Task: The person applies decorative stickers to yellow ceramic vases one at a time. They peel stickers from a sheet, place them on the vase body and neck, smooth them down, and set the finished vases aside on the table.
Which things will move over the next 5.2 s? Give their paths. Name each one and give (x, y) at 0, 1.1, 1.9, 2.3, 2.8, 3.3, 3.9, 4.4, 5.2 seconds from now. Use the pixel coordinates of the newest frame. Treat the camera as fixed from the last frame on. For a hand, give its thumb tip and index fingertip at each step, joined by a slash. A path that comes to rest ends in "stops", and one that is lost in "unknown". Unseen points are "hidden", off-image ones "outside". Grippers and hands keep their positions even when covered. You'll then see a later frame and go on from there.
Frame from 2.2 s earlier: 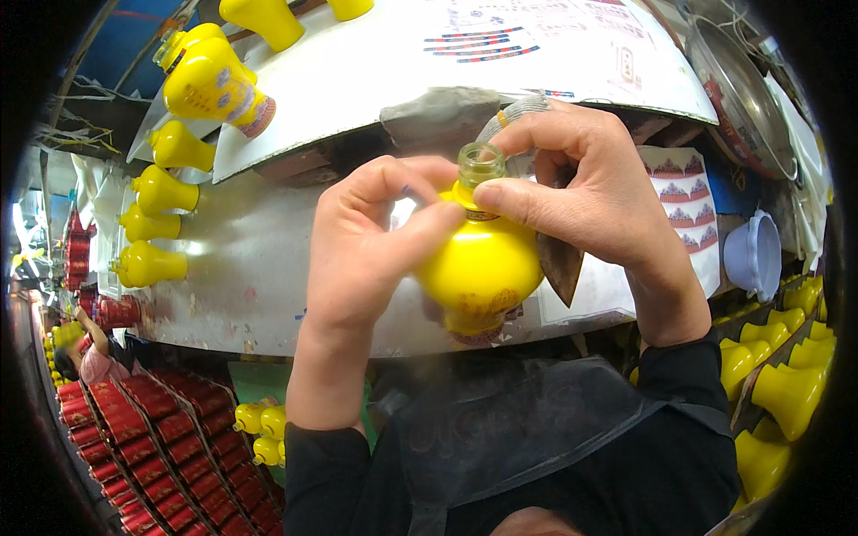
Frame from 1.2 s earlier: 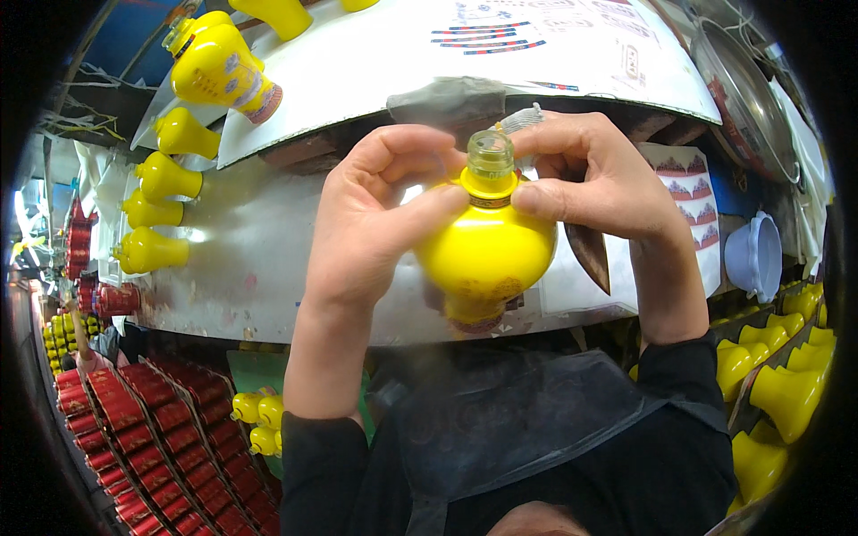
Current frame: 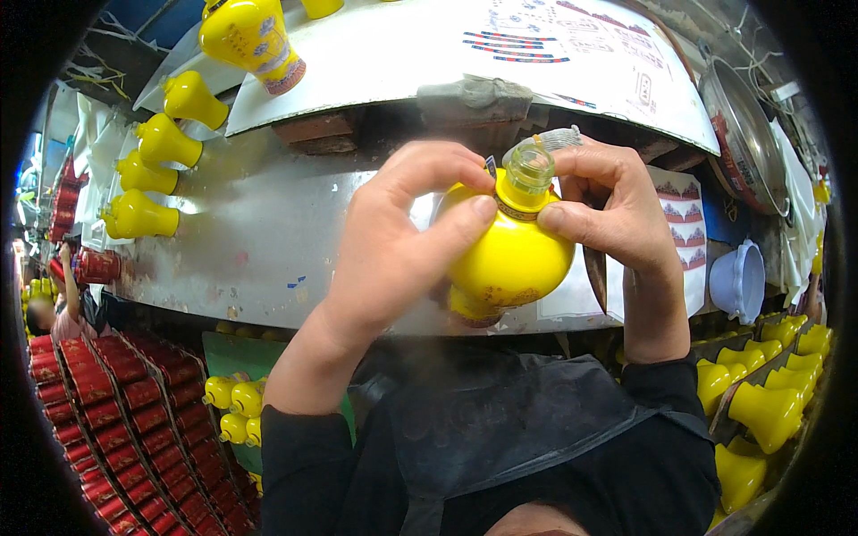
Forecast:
yellow ceramic vase: (507, 245) (503, 251) (502, 252) (503, 254) (505, 247) (500, 244) (478, 218) (474, 212) (478, 210)
pointed brown scraper: (597, 272) (583, 279) (579, 310) (579, 290) (576, 313) (573, 296) (559, 234) (559, 220) (560, 217)
thin dark patterned sticker strip: (516, 212) (515, 213) (520, 231) (516, 229) (505, 230) (503, 224) (462, 178) (456, 170) (461, 168)
left hand: (476, 201)/(477, 182) (518, 193)/(511, 147) (483, 245)/(498, 183) (493, 244)/(507, 192) (487, 228)/(478, 187) (481, 224)/(475, 180) (450, 180)/(447, 108) (447, 176)/(435, 105) (452, 176)/(438, 106)
right hand: (543, 215)/(522, 173) (527, 212)/(510, 166) (549, 228)/(550, 212) (540, 202)/(534, 187) (537, 235)/(532, 192) (537, 194)/(520, 177) (483, 159)/(469, 148) (466, 163)/(462, 141) (471, 157)/(461, 140)

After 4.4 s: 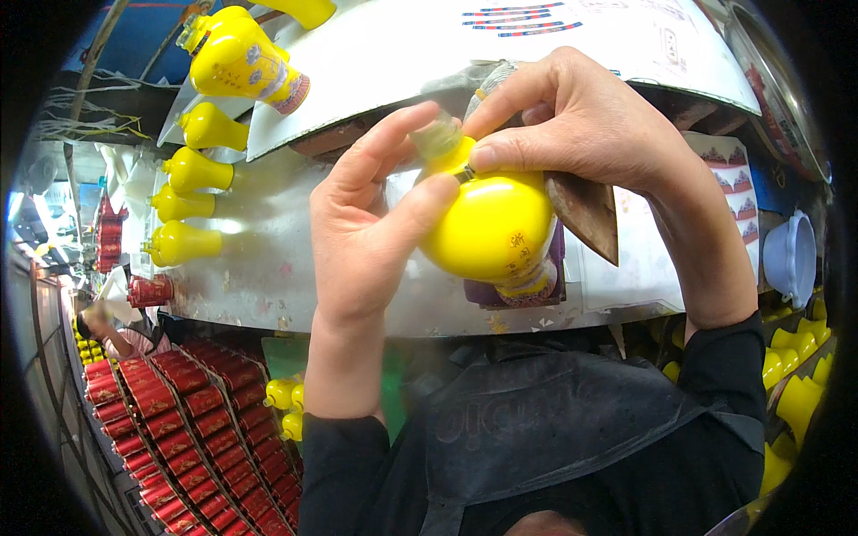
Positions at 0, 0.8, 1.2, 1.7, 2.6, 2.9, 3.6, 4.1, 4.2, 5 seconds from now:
yellow ceramic vase: (489, 218) (493, 216) (494, 218) (496, 219) (492, 225) (489, 227) (487, 228) (492, 234) (490, 233) (474, 207)
pointed brown scraper: (587, 217) (588, 213) (585, 218) (581, 225) (585, 232) (582, 235) (567, 238) (588, 229) (584, 227) (575, 304)
thin dark patterned sticker strip: (464, 176) (469, 172) (471, 171) (471, 160) (470, 170) (468, 171) (445, 178) (460, 188) (457, 186) (441, 168)
left hand: (452, 185)/(429, 107) (457, 184)/(431, 109) (462, 178)/(429, 119) (459, 166)/(424, 127) (450, 188)/(427, 130) (457, 184)/(425, 132) (437, 187)/(422, 122) (443, 193)/(432, 134) (431, 189)/(429, 134) (400, 152)/(406, 116)
right hand: (472, 167)/(470, 139) (477, 159)/(469, 138) (473, 166)/(471, 143) (482, 141)/(468, 142) (489, 155)/(472, 147) (485, 155)/(466, 149) (473, 168)/(494, 137) (481, 164)/(498, 148) (484, 157)/(492, 147) (528, 282)/(500, 269)

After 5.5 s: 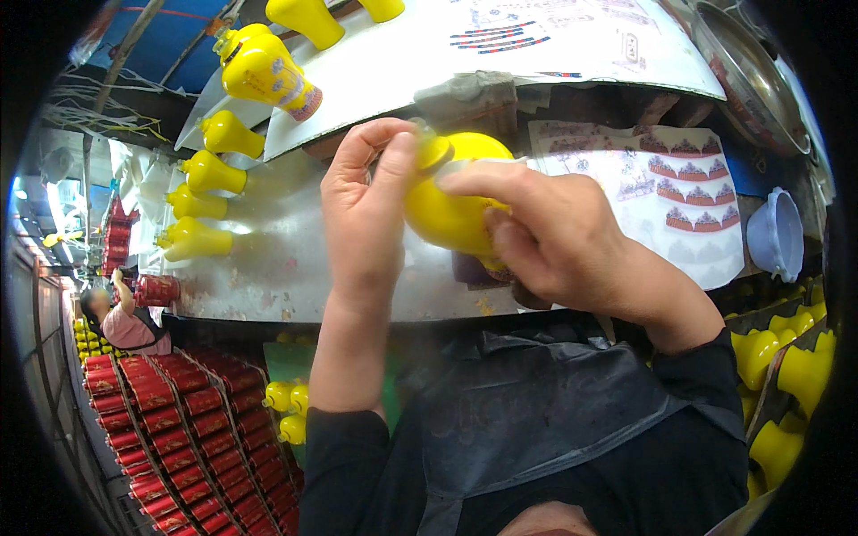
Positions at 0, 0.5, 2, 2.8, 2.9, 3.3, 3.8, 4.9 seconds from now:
yellow ceramic vase: (459, 194) (476, 217) (479, 197) (490, 233) (488, 234) (457, 221) (470, 235) (335, 463)
pointed brown scraper: (531, 293) (562, 290) hidden (591, 265) (588, 264) (533, 344) (566, 300) hidden
thin dark patterned sticker strip: (438, 161) (463, 199) (476, 181) (513, 214) (503, 213) (461, 208) (473, 228) (316, 464)
left hand: (409, 140)/(413, 130) (448, 179)/(434, 163) (457, 169)/(443, 158) (504, 211)/(491, 187) (495, 204)/(487, 185) (451, 181)/(435, 178) (460, 204)/(449, 204) (304, 460)/(309, 463)
right hand: (505, 200)/(458, 174) (525, 181)/(499, 144) (503, 262)/(485, 238) (523, 156)/(503, 127) (514, 155)/(492, 133) (502, 258)/(486, 229) (508, 192)/(486, 158) (375, 197)/(368, 196)

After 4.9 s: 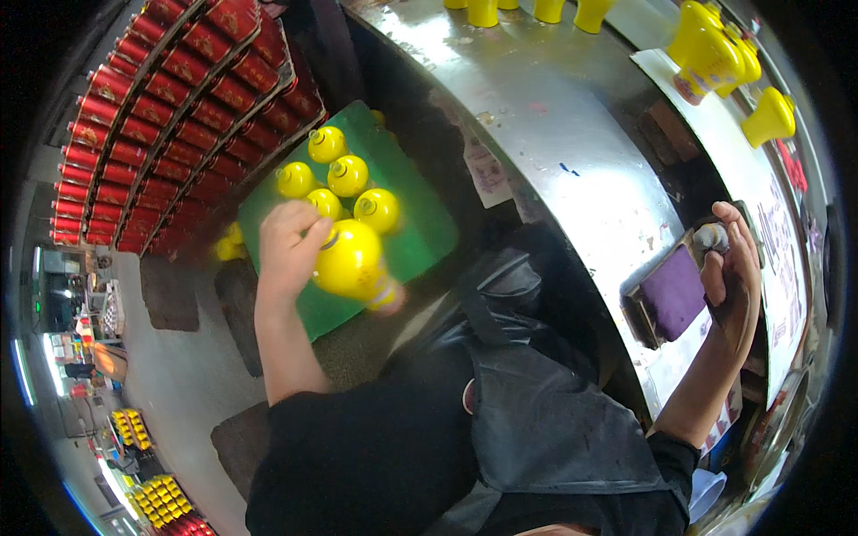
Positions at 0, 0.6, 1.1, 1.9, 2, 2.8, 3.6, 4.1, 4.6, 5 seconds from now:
yellow ceramic vase: (353, 261) (276, 239) (278, 218) stops
yellow ceramic vase: (593, 11) (593, 11) (593, 11) (599, 5) (597, 4) (574, 6) (690, 267) stops
pointed brown scraper: hidden hidden hidden (695, 366) (699, 369) (704, 360) (694, 362) (667, 342) (673, 346) (675, 346)
left hand: (327, 222)/(321, 230) (260, 234)/(256, 243) (266, 215)/(261, 220) (650, 0)/outside outside outside (759, 224)/(757, 218) (712, 280)/(708, 234) (707, 281)/(712, 225) (705, 290)/(707, 238)
right hand: (739, 226)/(715, 205) (708, 198)/(694, 192) (698, 229)/(689, 225) (697, 299)/(687, 294) (701, 304)/(693, 299) (711, 311)/(702, 308) (727, 304)/(726, 284) (697, 297)/(722, 295) (696, 300)/(720, 291) (701, 296)/(713, 280)

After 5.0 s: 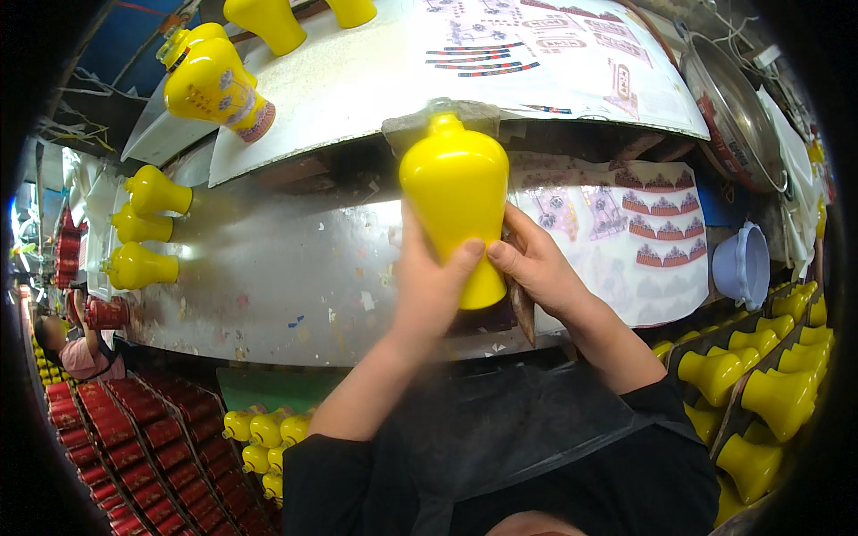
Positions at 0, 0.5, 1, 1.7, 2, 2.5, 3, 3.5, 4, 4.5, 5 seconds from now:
yellow ceramic vase: (457, 208) (454, 208) (455, 208) (447, 206) (442, 201) (438, 202) (439, 195) (456, 201) stops
pointed brown scraper: (523, 308) (517, 315) (513, 323) (587, 329) (609, 322) (630, 331) (626, 347) (621, 367) (588, 388) (606, 337) (601, 305)
red and blue scalloped sticker strip: (672, 256) (672, 256) (672, 256) (672, 256) (672, 256) (673, 256) (661, 276) (650, 297) (572, 315) (525, 321) (468, 292)
left hand: (476, 244)/(425, 186) (472, 245)/(429, 191) (469, 249)/(407, 192) (474, 256)/(396, 188) (461, 252)/(393, 195) (446, 247)/(407, 196) (440, 241)/(399, 192) (528, 314)/(523, 294) (553, 303)/(560, 285) (496, 315)/(493, 289) (404, 286)/(395, 282)
right hand: (485, 243)/(489, 187) (483, 255)/(496, 190) (484, 267)/(494, 207) (579, 284)/(579, 270) (614, 276)/(614, 259) (646, 287)/(649, 264) (621, 333)/(629, 302) (625, 314)/(612, 297) (575, 327)/(569, 279) (548, 322)/(544, 311) (533, 283)/(538, 280)

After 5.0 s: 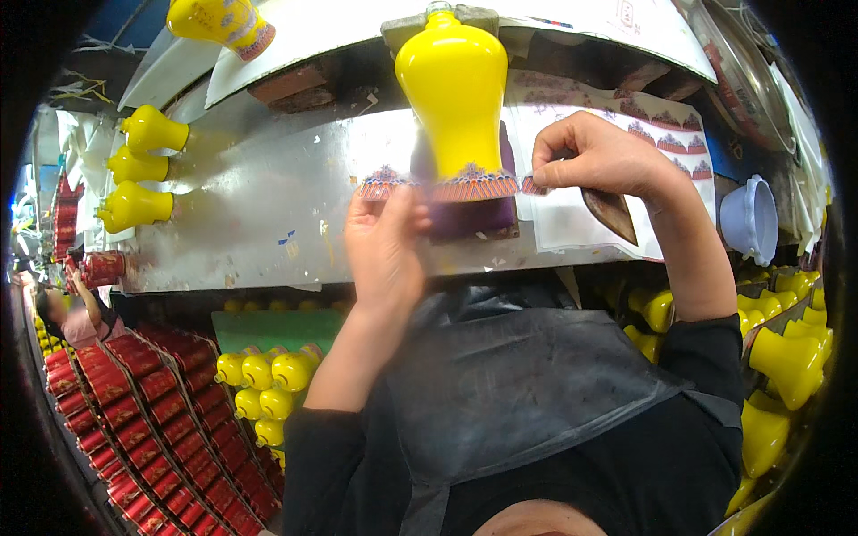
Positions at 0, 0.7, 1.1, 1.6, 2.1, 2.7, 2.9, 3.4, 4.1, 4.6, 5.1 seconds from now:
pointed brown scraper: (610, 213) (571, 233) (534, 209) (527, 221) (530, 241) (536, 243) (536, 246) (538, 245) (531, 250) stops
left hand: (400, 184)/(390, 181) (389, 179)/(374, 149) (463, 184)/(418, 134) (453, 175)/(419, 126) (446, 169)/(416, 116) (445, 179)/(418, 122) (454, 182)/(421, 124) (454, 188)/(425, 131) (443, 185)/(417, 130) (453, 175)/(424, 125) (453, 172)/(422, 123)
right hand: (536, 184)/(542, 185) (525, 168)/(519, 97) (495, 140)/(517, 84) (494, 145)/(512, 104) (489, 175)/(500, 123) (489, 179)/(502, 126) (491, 182)/(503, 133) (497, 183)/(503, 132) (497, 186)/(502, 132) (495, 175)/(499, 125) (496, 172)/(497, 124)

